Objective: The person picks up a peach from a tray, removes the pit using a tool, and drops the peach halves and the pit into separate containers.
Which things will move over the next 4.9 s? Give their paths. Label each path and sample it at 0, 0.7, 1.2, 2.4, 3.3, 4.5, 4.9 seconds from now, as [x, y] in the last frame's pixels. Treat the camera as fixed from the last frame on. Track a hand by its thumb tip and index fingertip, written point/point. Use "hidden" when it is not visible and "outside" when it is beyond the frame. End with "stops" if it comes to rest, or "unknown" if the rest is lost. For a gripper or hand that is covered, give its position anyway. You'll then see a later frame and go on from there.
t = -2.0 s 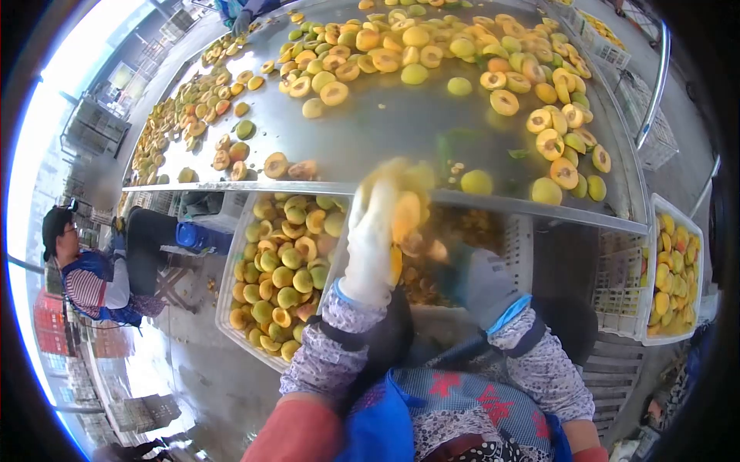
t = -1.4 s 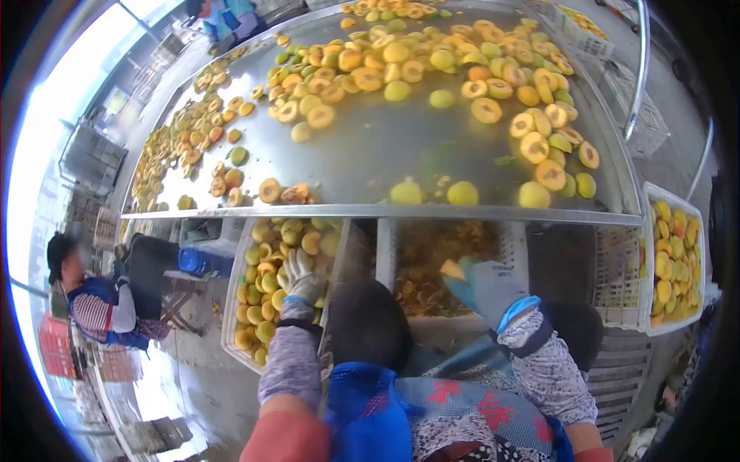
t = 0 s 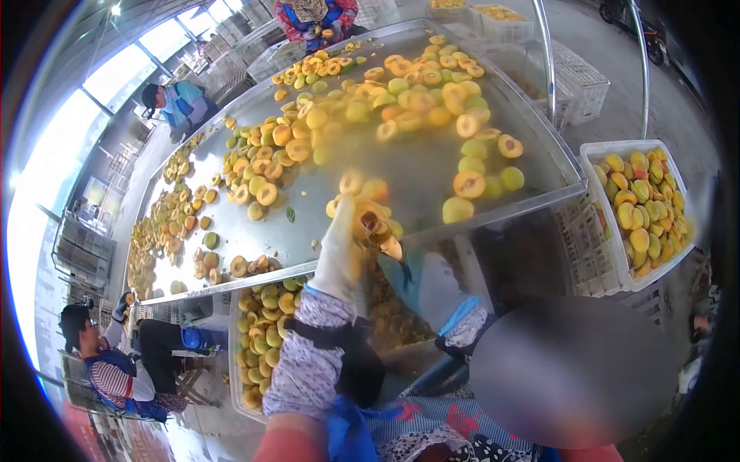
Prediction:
metal pitting tool: [391, 246] [391, 264] [403, 269] [385, 273] [383, 284] [409, 280] [408, 275]
bunch of yellow peach halves: [369, 221] [387, 243] [389, 245] [368, 253] [370, 267] hidden hidden
left hand: [346, 194]/[374, 200] [391, 237]/[392, 219] [375, 229]/[386, 221] [346, 234]/[367, 231] [354, 239]/[376, 257] [287, 328]/[275, 320] [344, 201]/[326, 190]
right hand: [385, 267]/[399, 257] [383, 271]/[383, 263] [393, 264]/[382, 302] [386, 290]/[393, 281] [373, 303]/[378, 322] [409, 289]/[426, 282] [408, 288]/[419, 276]

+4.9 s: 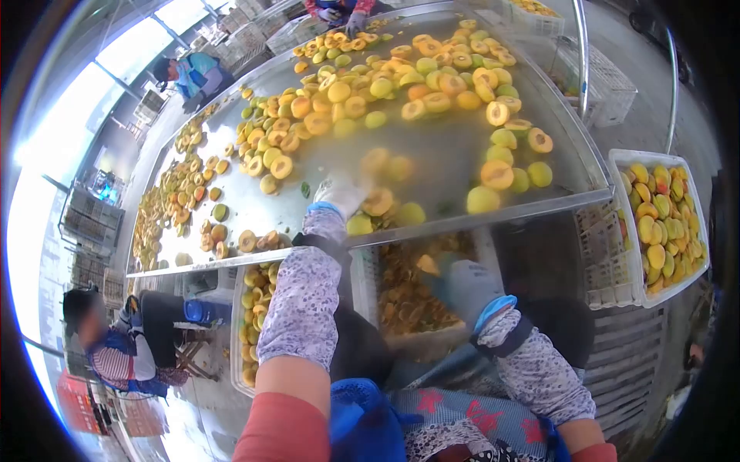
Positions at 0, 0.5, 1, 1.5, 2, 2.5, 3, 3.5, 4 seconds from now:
metal pitting tool: [428, 264] [406, 246] [407, 255] [404, 269] [416, 281] [426, 290] [413, 287] [408, 290] [412, 282]
bunch of yellow peach halves: hidden [383, 222] [393, 233] [390, 241] [393, 239] [283, 275] hidden hidden hidden
left hand: [365, 179]/[346, 166] [370, 204]/[385, 202] [374, 216]/[395, 205] [375, 214]/[389, 215] [378, 220]/[400, 226] [264, 256]/[281, 254] [293, 293]/[283, 285] [304, 289]/[289, 267] [319, 203]/[308, 190]
right hand: [427, 278]/[439, 266] [403, 263]/[412, 249] [401, 266]/[412, 262] [390, 275]/[397, 289] [391, 278]/[400, 307] [426, 300]/[440, 291] [411, 297]/[424, 288] [411, 299]/[428, 292] [415, 295]/[428, 286]

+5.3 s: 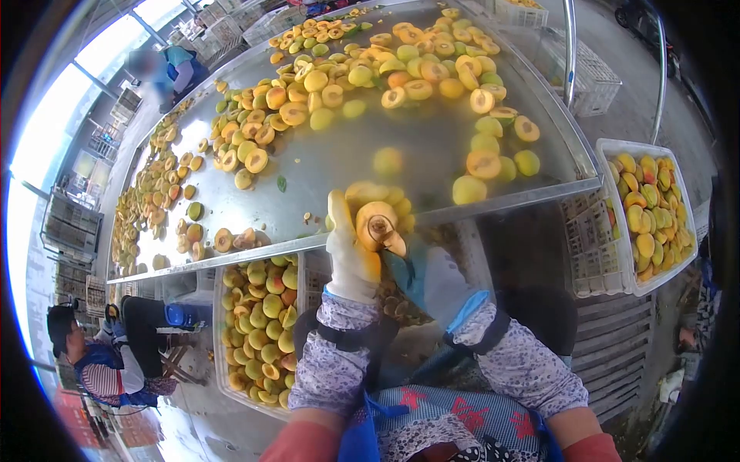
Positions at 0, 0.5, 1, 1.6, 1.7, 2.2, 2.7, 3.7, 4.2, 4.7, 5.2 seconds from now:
metal pitting tool: [394, 244] [398, 249] [400, 263] [401, 276] [401, 277] [402, 283] [410, 274] [399, 247] [399, 256] [392, 267] [378, 287]
bunch of yellow peach halves: [377, 219] [378, 225] [386, 245] [369, 238] [339, 228] hidden hidden hidden hidden hidden hidden
red-blushed peach half: [387, 162] [387, 162] [387, 162] [387, 162] [387, 162] [387, 162] [387, 162] [381, 229] [391, 228] [380, 239] [398, 239]
left hand: [345, 195]/[379, 195] [382, 214]/[367, 190] [355, 210]/[391, 229] [326, 209]/[361, 214] [297, 207]/[325, 202] [277, 361]/[266, 347] [385, 170]/[373, 133] [359, 209]/[385, 201] [376, 221]/[379, 194] [373, 217]/[378, 199] [361, 227]/[388, 216]
right hand: [391, 260]/[401, 248] [388, 266]/[392, 276] [387, 276]/[426, 313] [408, 292]/[412, 296] [411, 296]/[417, 287] [404, 293]/[422, 285] [409, 285]/[424, 277] [390, 264]/[402, 252] [384, 263]/[376, 276] [381, 270]/[382, 282] [387, 278]/[396, 317]

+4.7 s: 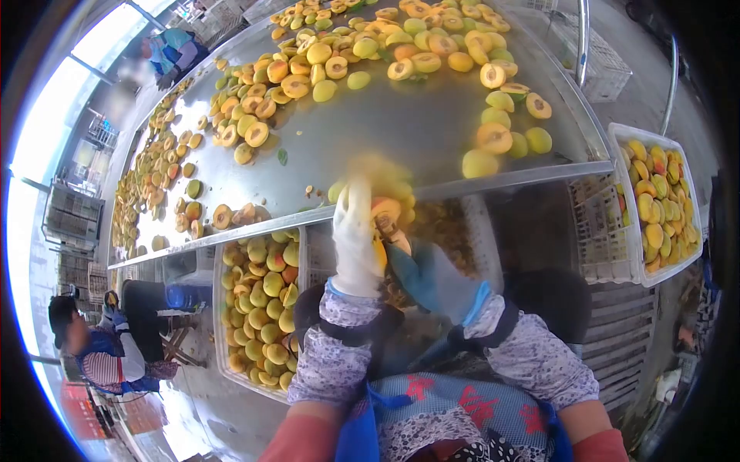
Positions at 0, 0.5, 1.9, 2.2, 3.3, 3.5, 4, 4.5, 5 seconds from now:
metal pitting tool: [399, 241] [385, 263] [387, 256] [402, 237] [385, 219] [388, 226] [407, 233] [422, 238] [407, 253]
red-blushed peach half: [386, 213] [405, 212] hidden hidden hidden hidden hidden hidden hidden
bunch of yellow peach halves: hidden [365, 168] [365, 168] [373, 161] [368, 198] [374, 204] [393, 207] [346, 201] hidden
left hand: [381, 186]/[385, 169] [367, 197]/[397, 186] [236, 217]/[221, 205] [376, 159]/[366, 139] [337, 185]/[357, 173] [331, 180]/[369, 178] [368, 175]/[398, 191] [296, 174]/[335, 168] [232, 259]/[230, 266]
right hand: [387, 244]/[388, 258] [394, 253]/[404, 295] [386, 267]/[400, 258] [402, 252]/[414, 239] [375, 234]/[382, 224] [389, 250]/[376, 222] [394, 251]/[397, 277] [418, 262]/[419, 245] [403, 265]/[421, 257]

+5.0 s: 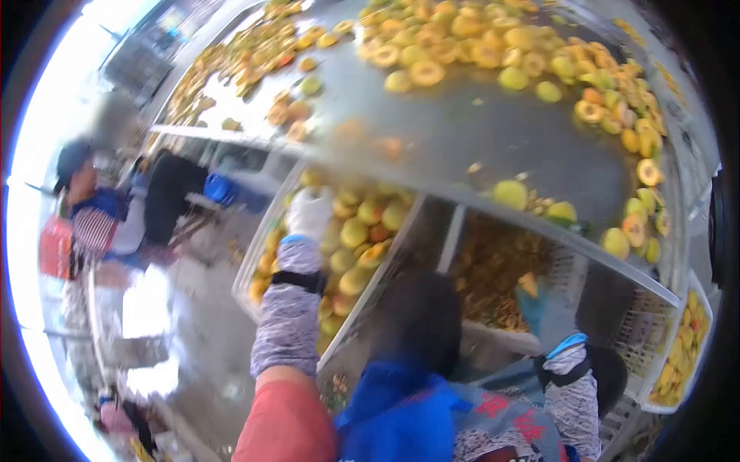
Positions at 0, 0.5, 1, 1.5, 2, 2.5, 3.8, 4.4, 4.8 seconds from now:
metal pitting tool: [528, 284] [531, 277] [552, 305] [621, 287] [596, 269] [576, 280] [533, 291] [552, 266] [549, 278]
orange-fleshed peach half: [634, 230] [634, 230] [644, 225] [605, 190] [587, 237] [572, 244] [458, 212] hidden hidden
left hand: [331, 188]/[319, 191] [308, 168]/[292, 159] [655, 250]/[655, 216] [648, 212]/[633, 188] [625, 230]/[621, 219] [608, 238]/[607, 237] [455, 175]/[470, 186] [391, 233]/[374, 203] [355, 217]/[333, 201]
right hand: [522, 294]/[534, 293] [531, 288]/[535, 284] [552, 317]/[552, 310] [621, 303]/[613, 300] [595, 281]/[582, 269] [582, 279]/[547, 287] [534, 304]/[543, 300] [547, 280]/[554, 277] [549, 288]/[554, 289]

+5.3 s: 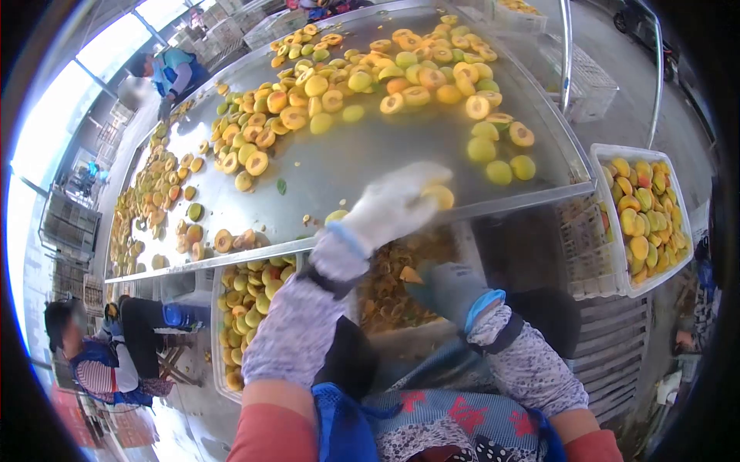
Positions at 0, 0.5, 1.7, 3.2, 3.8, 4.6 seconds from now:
metal pitting tool: [410, 275] [422, 245] [385, 262] [397, 293] [366, 283] [361, 226]
yellow peach half: [437, 198] [397, 160] [370, 235] hidden hidden hidden
bunch of yellow peach halves: hidden hidden hidden hidden [243, 152] [309, 187]
left hand: [427, 199]/[437, 176] [413, 163]/[416, 155] [342, 209]/[367, 200] [242, 289]/[229, 287] [238, 151]/[226, 148] [313, 189]/[314, 162]
right hand: [413, 285]/[427, 279] [424, 264]/[432, 251] [380, 275]/[378, 272] [397, 301]/[413, 291] [362, 294]/[377, 287] [355, 243]/[360, 230]

